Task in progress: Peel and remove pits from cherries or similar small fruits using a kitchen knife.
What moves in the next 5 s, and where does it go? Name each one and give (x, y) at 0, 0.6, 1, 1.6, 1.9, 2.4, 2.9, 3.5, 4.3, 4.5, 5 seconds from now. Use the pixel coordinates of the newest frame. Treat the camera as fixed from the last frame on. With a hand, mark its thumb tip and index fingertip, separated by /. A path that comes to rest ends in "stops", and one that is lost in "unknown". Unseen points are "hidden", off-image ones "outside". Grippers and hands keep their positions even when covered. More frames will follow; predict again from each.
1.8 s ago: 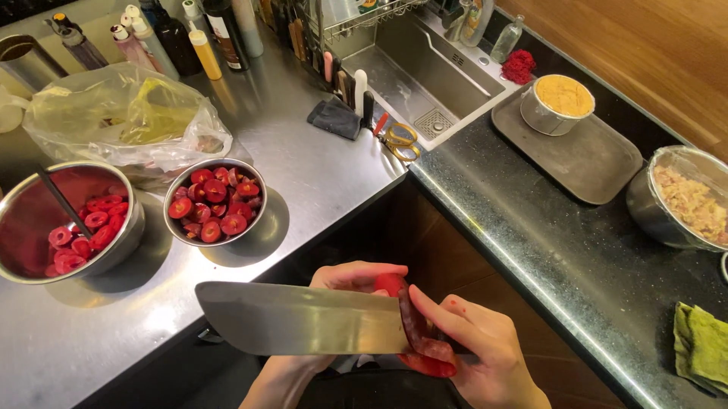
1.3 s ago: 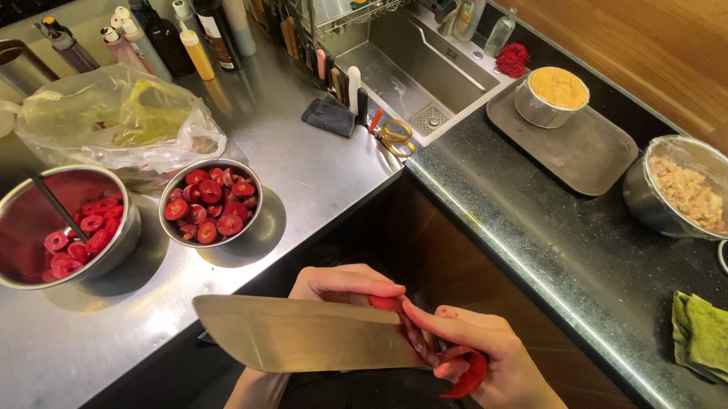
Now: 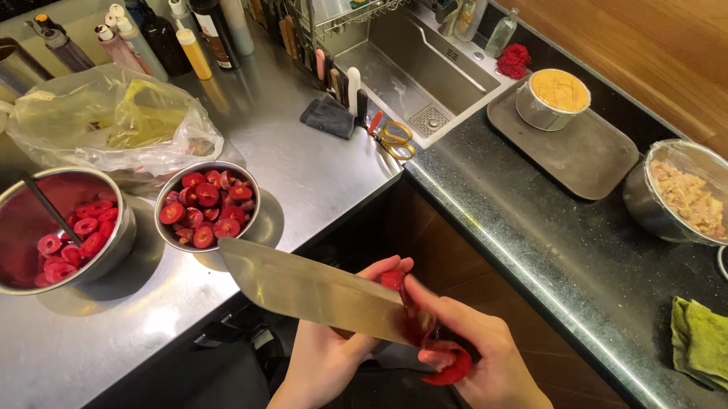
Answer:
large kitchen knife: (347, 301) (331, 320) (341, 300) (348, 290) (345, 303) (344, 301) (348, 300) (348, 291) (358, 261) (362, 241) (401, 232)
red plum half: (392, 282) (395, 287) (394, 279) (403, 281) (398, 282) (393, 280) (398, 284) (394, 272) (389, 266) (385, 262) (374, 264)
left hand: (394, 322)/(392, 260) (382, 300)/(405, 272) (393, 312)/(394, 258) (398, 320)/(395, 270) (385, 304)/(390, 260) (388, 311)/(391, 258) (397, 325)/(392, 262) (392, 294)/(392, 248) (380, 287)/(380, 249) (383, 281)/(383, 248) (375, 277)/(364, 246)
right hand: (422, 350)/(415, 286) (414, 352)/(407, 296) (419, 345)/(415, 287) (436, 365)/(423, 282) (423, 349)/(419, 286) (416, 341)/(416, 286) (425, 344)/(417, 286) (423, 336)/(417, 272) (407, 316)/(406, 269) (403, 308)/(404, 264) (409, 266)/(407, 239)

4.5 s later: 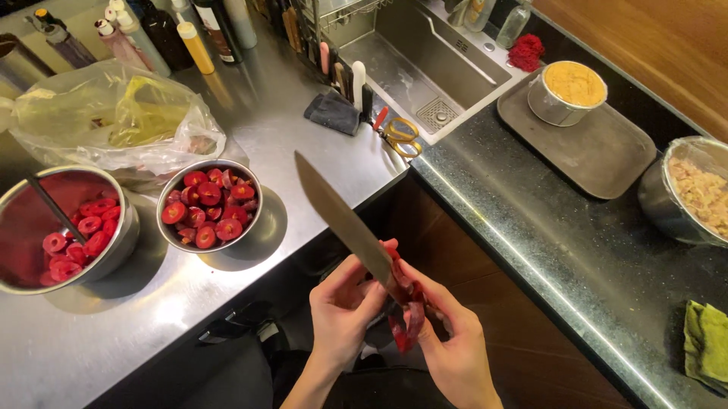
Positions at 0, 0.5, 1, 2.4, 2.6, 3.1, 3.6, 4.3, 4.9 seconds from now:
large kitchen knife: (364, 242) (404, 232) (398, 238) (349, 185) (363, 200) (292, 161) (212, 165) (210, 174) (185, 179)
red plum half: (387, 264) (376, 265) (314, 257) hidden hidden hidden hidden hidden hidden
dark red plum: hidden hidden hidden hidden hidden (178, 129) (186, 178) (175, 178) (181, 177)
left hand: (385, 284)/(385, 249) (377, 279)/(366, 247) (294, 261)/(306, 234) (157, 115)/(155, 113) (193, 136)/(190, 128) (190, 134)/(176, 123) (159, 172)/(189, 159) (179, 195)/(167, 166) (177, 192)/(176, 167)
right hand: (405, 312)/(406, 266) (412, 267)/(410, 239) (408, 280)/(396, 254) (334, 221)/(361, 200) (352, 229)/(365, 213) (288, 192)/(302, 178) (224, 205)/(232, 186) (219, 219)/(223, 202) (191, 218)/(211, 187)

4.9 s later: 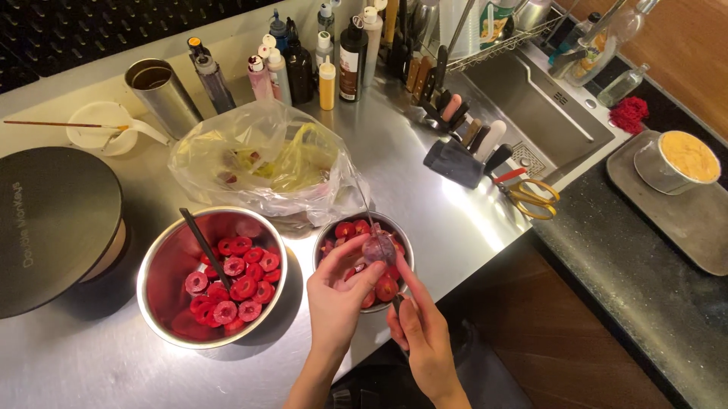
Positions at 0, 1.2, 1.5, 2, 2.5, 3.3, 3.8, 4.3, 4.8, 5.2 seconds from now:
large kitchen knife: (382, 252) (381, 233) (380, 233) (380, 233) (387, 238) (402, 238) (398, 236) (414, 250) (351, 227) (313, 277)
dark red plum: (379, 250) (385, 254) (379, 250) (375, 250) (376, 256) (381, 254) (377, 249) (380, 261) (373, 273) (363, 279)
left hand: (380, 268)/(367, 236) (374, 270)/(364, 238) (377, 268)/(366, 237) (376, 273)/(363, 239) (380, 276)/(364, 241) (388, 279)/(369, 236) (386, 268)/(365, 228) (362, 254)/(367, 238) (359, 269)/(381, 267) (360, 269)/(367, 264)
right hand: (405, 301)/(403, 259) (407, 290)/(401, 246) (405, 293)/(399, 246) (407, 300)/(399, 254) (412, 306)/(404, 257) (428, 312)/(416, 258) (426, 309)/(414, 256) (403, 251)/(400, 248) (370, 270)/(383, 256) (360, 276)/(373, 266)

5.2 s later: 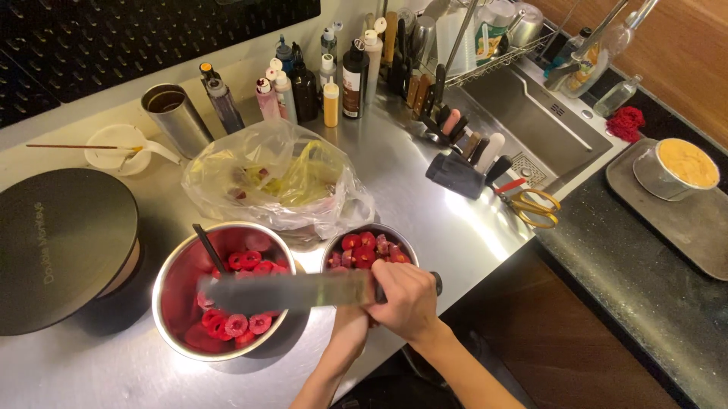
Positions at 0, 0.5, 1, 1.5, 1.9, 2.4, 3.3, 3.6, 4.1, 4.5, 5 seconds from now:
large kitchen knife: (322, 290) (441, 222) (391, 238) (364, 269) (456, 285) (577, 344) (619, 391) (596, 398) outside outside (602, 406)
dark red plum: (370, 291) (346, 270) (369, 271) (393, 262) (480, 292) (576, 332) (616, 368) (619, 381) (650, 404) (640, 386) (638, 391)
red plum half with pit: hidden (410, 256) (395, 262) (411, 265) (428, 269) (459, 275) stops
left hand: (366, 281)/(372, 276) (329, 248)/(359, 273) (364, 264)/(363, 255) (382, 264)/(383, 254) (474, 300)/(471, 289) (570, 334)/(564, 323) (614, 382)/(600, 354) (615, 389)/(609, 364) outside/(648, 389) outside/(627, 368) outside/(624, 376)
right hand: (367, 288)/(380, 277) (422, 239)/(401, 256) (389, 257)/(406, 251) (400, 303)/(412, 262) (499, 337)/(517, 295) (627, 400)/(634, 344) outside/(679, 381) outside/(652, 384) outside/(663, 399) outside/(686, 390) outside/(663, 390)

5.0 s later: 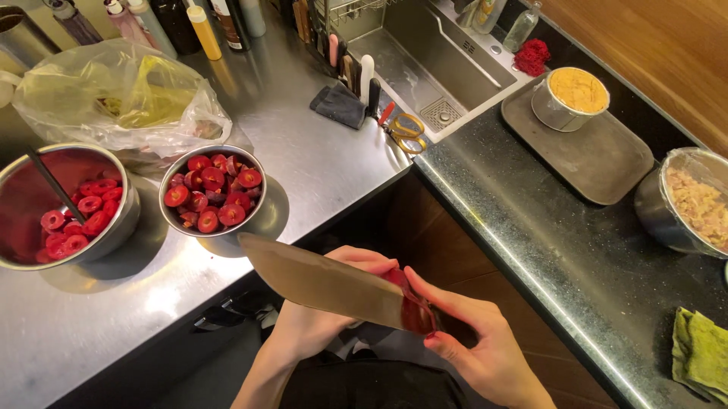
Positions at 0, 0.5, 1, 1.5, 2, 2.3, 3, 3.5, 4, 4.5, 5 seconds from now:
large kitchen knife: (350, 292) (346, 287) (347, 301) (351, 292) (341, 305) (341, 305) (338, 306) (347, 292) (336, 295) (338, 293) (344, 287)
left hand: (378, 306)/(386, 267) (393, 313)/(391, 249) (385, 335)/(390, 264) (388, 319)/(394, 266) (387, 325)/(387, 258) (379, 333)/(390, 267) (389, 303)/(393, 260) (394, 320)/(388, 258) (374, 295)/(379, 245) (377, 283)/(389, 251) (383, 313)/(390, 249)
right hand: (420, 341)/(416, 278) (411, 331)/(414, 272) (416, 341)/(414, 280) (421, 333)/(416, 278) (414, 339)/(411, 272) (419, 339)/(413, 278) (410, 334)/(413, 268) (412, 335)/(414, 264) (410, 332)/(411, 268) (407, 333)/(405, 271) (413, 329)/(410, 269)

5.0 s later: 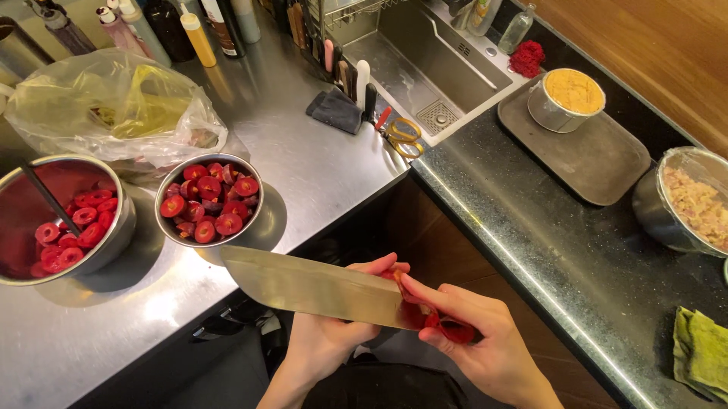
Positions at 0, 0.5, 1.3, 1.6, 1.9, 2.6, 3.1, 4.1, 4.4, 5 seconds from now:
large kitchen knife: (345, 294) (345, 303) (349, 290) (342, 287) (346, 292) (358, 283) (350, 288) (374, 239) (396, 248) (409, 226)
dark red plum: (394, 277) (395, 275) (400, 274) (396, 268) (390, 266) (400, 275) (397, 268) (392, 276) (332, 267) (70, 234)
left hand: (384, 320)/(390, 255) (386, 301)/(399, 259) (391, 317)/(387, 262) (385, 293)/(386, 246) (380, 281)/(392, 248) (395, 307)/(391, 262) (397, 298)/(393, 253) (395, 294)/(380, 272) (333, 276)/(329, 252) (111, 236)/(85, 226)
right hand: (415, 335)/(411, 274) (413, 341)/(415, 276) (415, 334)/(416, 271) (413, 324)/(408, 268) (405, 329)/(415, 262) (421, 334)/(417, 275) (410, 332)/(423, 261) (405, 303)/(412, 261) (408, 274)/(412, 247) (405, 261)/(424, 229)

